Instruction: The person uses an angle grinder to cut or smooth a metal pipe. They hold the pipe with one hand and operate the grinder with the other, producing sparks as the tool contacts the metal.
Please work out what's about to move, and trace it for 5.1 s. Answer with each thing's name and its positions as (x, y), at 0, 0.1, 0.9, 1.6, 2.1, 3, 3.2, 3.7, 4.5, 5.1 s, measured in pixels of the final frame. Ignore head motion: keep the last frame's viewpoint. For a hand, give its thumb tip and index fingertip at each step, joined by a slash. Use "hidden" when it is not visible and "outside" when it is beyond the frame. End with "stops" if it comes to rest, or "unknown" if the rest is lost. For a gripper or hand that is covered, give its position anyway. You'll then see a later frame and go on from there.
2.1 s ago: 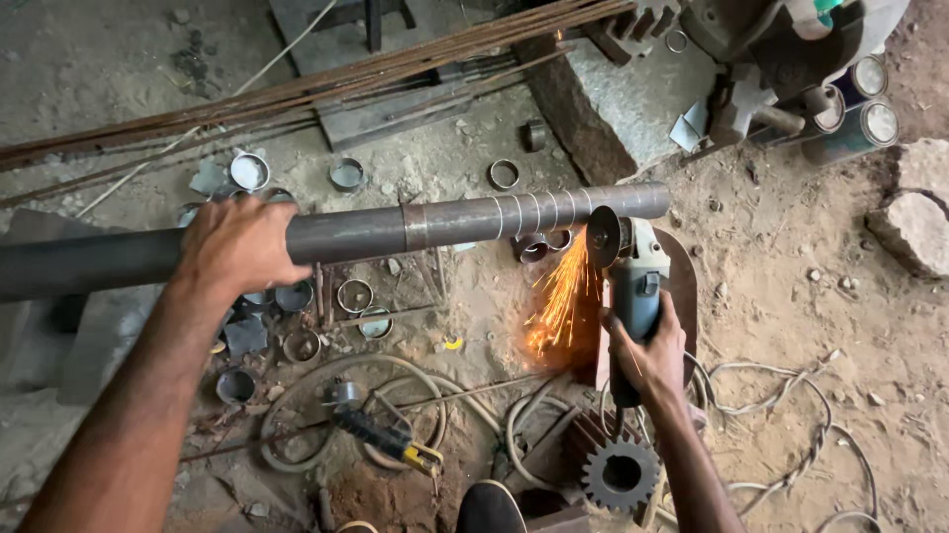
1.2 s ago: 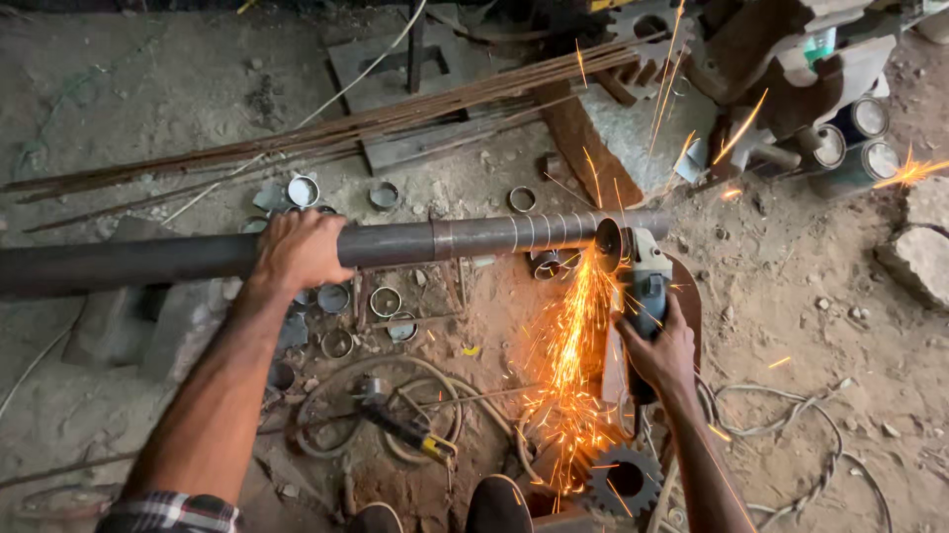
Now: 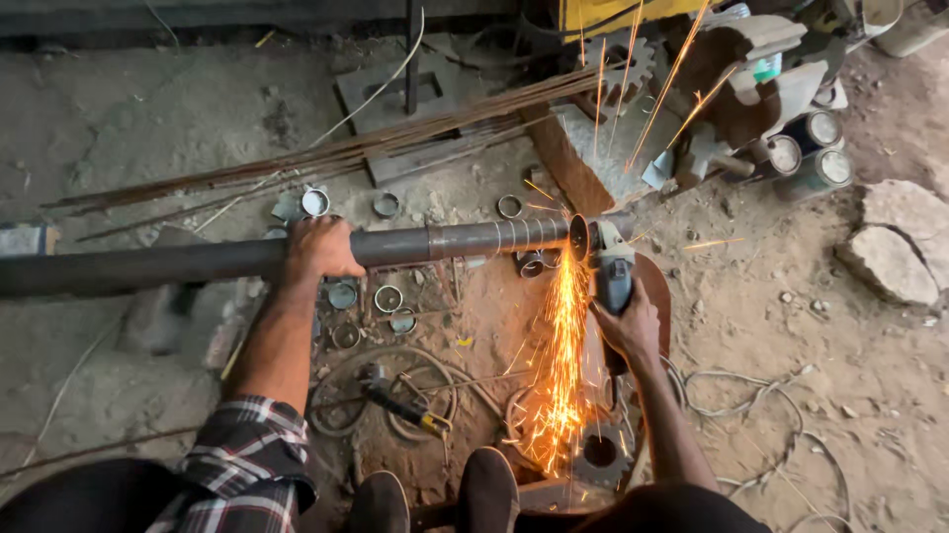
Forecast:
blue and silver angle grinder: (612, 277) (615, 277) (625, 277) (640, 289) (625, 288) (618, 278) (621, 276) stops
long gray metal pipe: (320, 253) (324, 256) (345, 251) (367, 246) (355, 245) (348, 243) (340, 243) stops
right hand: (590, 303)/(627, 281) (590, 305)/(623, 284) (604, 297)/(636, 264) (622, 316)/(634, 297) (603, 308)/(638, 292) (599, 304)/(643, 280) (596, 301)/(629, 284) (605, 299)/(636, 280) stops

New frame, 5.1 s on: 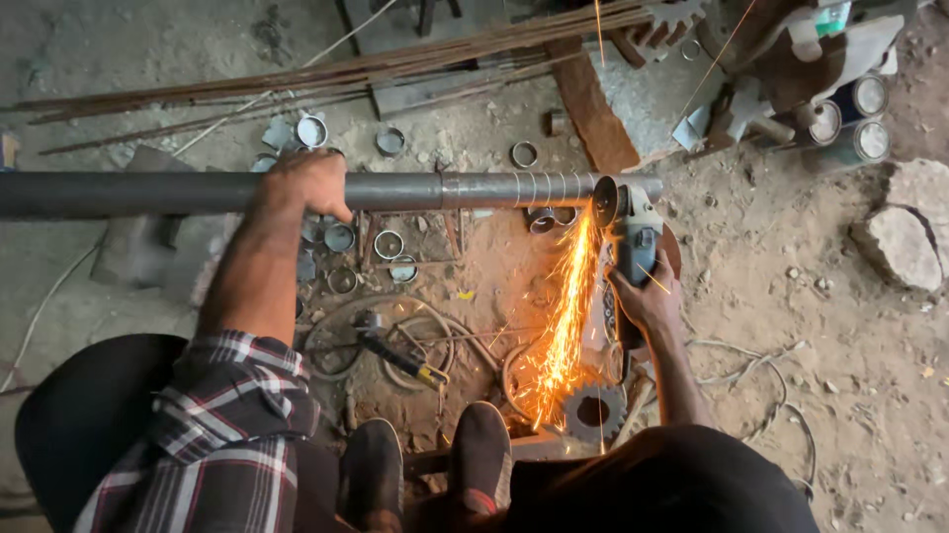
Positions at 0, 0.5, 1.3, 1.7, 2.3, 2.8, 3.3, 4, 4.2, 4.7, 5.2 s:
left hand: (347, 225)/(335, 189) (342, 224)/(331, 187) (347, 221)/(345, 171) (343, 223)/(329, 183) (343, 220)/(331, 181) (344, 219)/(335, 163) (333, 222)/(326, 185) (335, 217)/(330, 176) (335, 228)/(327, 171) (333, 224)/(323, 183) (335, 228)/(336, 169)

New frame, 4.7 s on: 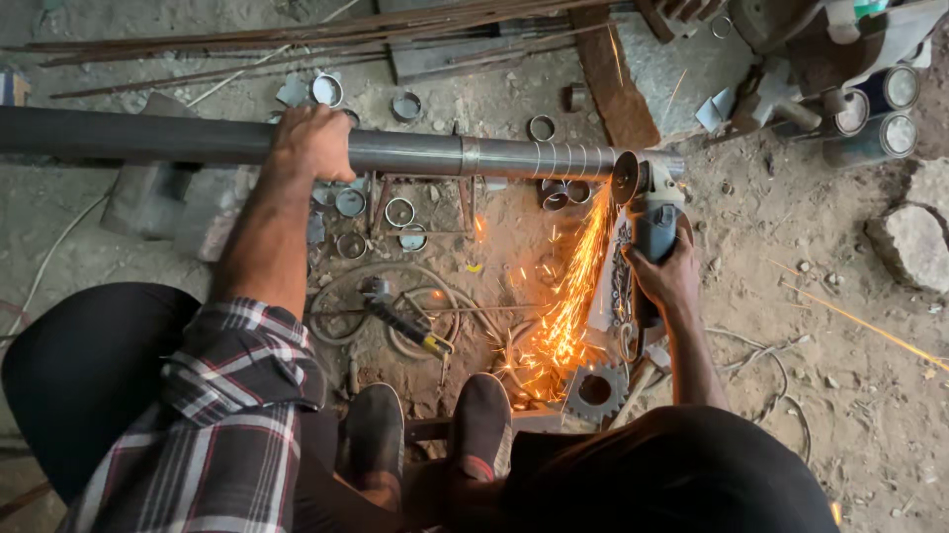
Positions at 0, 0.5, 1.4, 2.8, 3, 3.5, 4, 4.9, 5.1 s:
blue and silver angle grinder: (655, 225) (656, 228) (657, 223) (657, 220) (657, 221) (660, 223) (662, 214) (717, 267) (705, 268)
long gray metal pipe: (341, 150) (342, 149) (341, 149) (341, 146) (343, 149) (300, 143) (254, 135) (380, 149) (379, 147)
left hand: (352, 179)/(344, 137) (354, 183)/(358, 123) (345, 181)/(344, 138) (348, 176)/(341, 121) (343, 177)/(327, 135) (358, 177)/(351, 131) (355, 147)/(352, 118) (357, 178)/(347, 138) (353, 177)/(353, 126)
right hand: (624, 247)/(674, 225) (625, 253)/(668, 232) (627, 249)/(662, 229) (630, 251)/(672, 228) (632, 247)/(673, 222) (639, 253)/(676, 227) (627, 244)/(666, 224) (682, 296)/(728, 284) (670, 286)/(723, 268)

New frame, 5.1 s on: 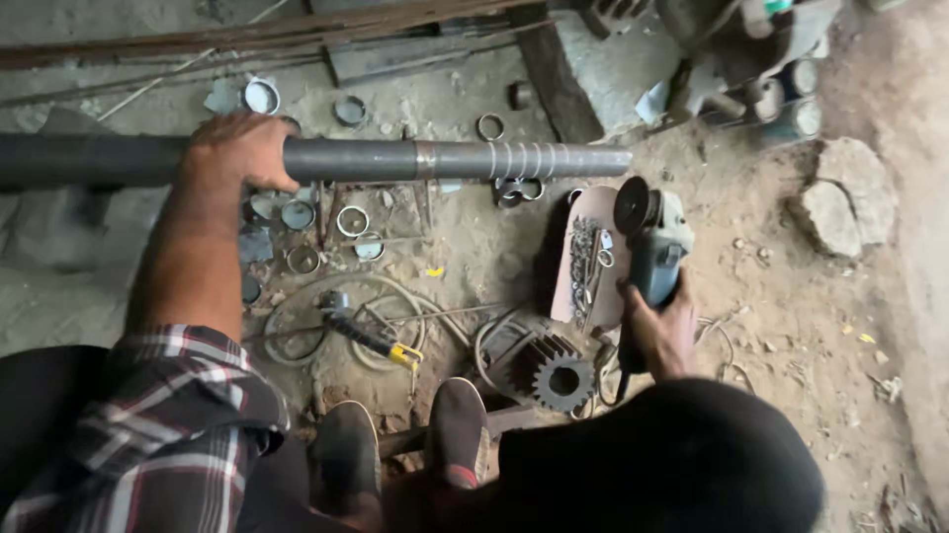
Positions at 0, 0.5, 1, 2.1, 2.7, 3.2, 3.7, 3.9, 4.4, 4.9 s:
blue and silver angle grinder: (654, 264) (611, 226) (605, 223) stops
long gray metal pipe: (316, 160) (340, 161) (333, 161) (322, 159) (320, 157) (318, 154) stops
left hand: (290, 194)/(286, 139) (294, 199)/(277, 156) (293, 200)/(278, 159) (289, 193)/(270, 149) stops
right hand: (623, 284)/(670, 261) (591, 252)/(635, 227) (582, 246)/(621, 231) (582, 245)/(631, 222) (581, 242)/(630, 220) (582, 243)/(624, 221) (584, 243)/(626, 217) (584, 242)/(619, 219) (584, 241)/(624, 213) (584, 245)/(626, 214)

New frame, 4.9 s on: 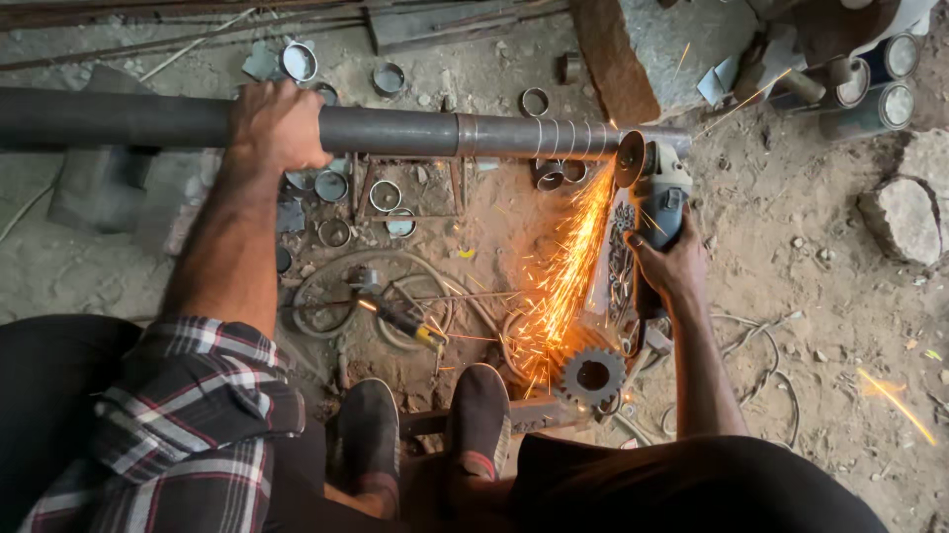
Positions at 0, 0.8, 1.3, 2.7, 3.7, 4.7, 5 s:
blue and silver angle grinder: (660, 210) (660, 213) (663, 210) (648, 258) (637, 232) stops
long gray metal pipe: (346, 129) (349, 130) (346, 130) (369, 133) (381, 134) stops
right hand: (630, 239)/(680, 207) (629, 237)/(668, 210) (632, 234)/(673, 206) (626, 279)/(662, 261) (609, 254)/(666, 235) stops

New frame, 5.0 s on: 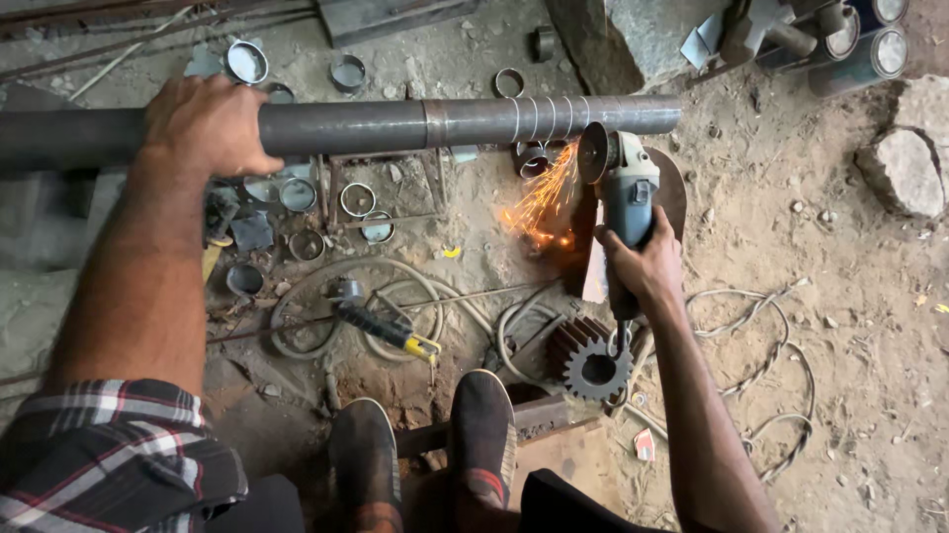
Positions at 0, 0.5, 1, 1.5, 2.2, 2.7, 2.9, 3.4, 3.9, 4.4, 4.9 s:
long gray metal pipe: (341, 127) (341, 126) (342, 127) (337, 126) (329, 124) (325, 125) (322, 124) (318, 124) (311, 123) stops
right hand: (600, 236)/(665, 207) (604, 235)/(661, 207) (605, 234)/(646, 212) (600, 229)/(636, 207) (599, 227)/(632, 206) (599, 225)/(631, 205) (599, 224)/(638, 203) (601, 227)/(646, 201) (598, 223)/(636, 201) (601, 221)/(643, 197) (601, 226)/(633, 206)

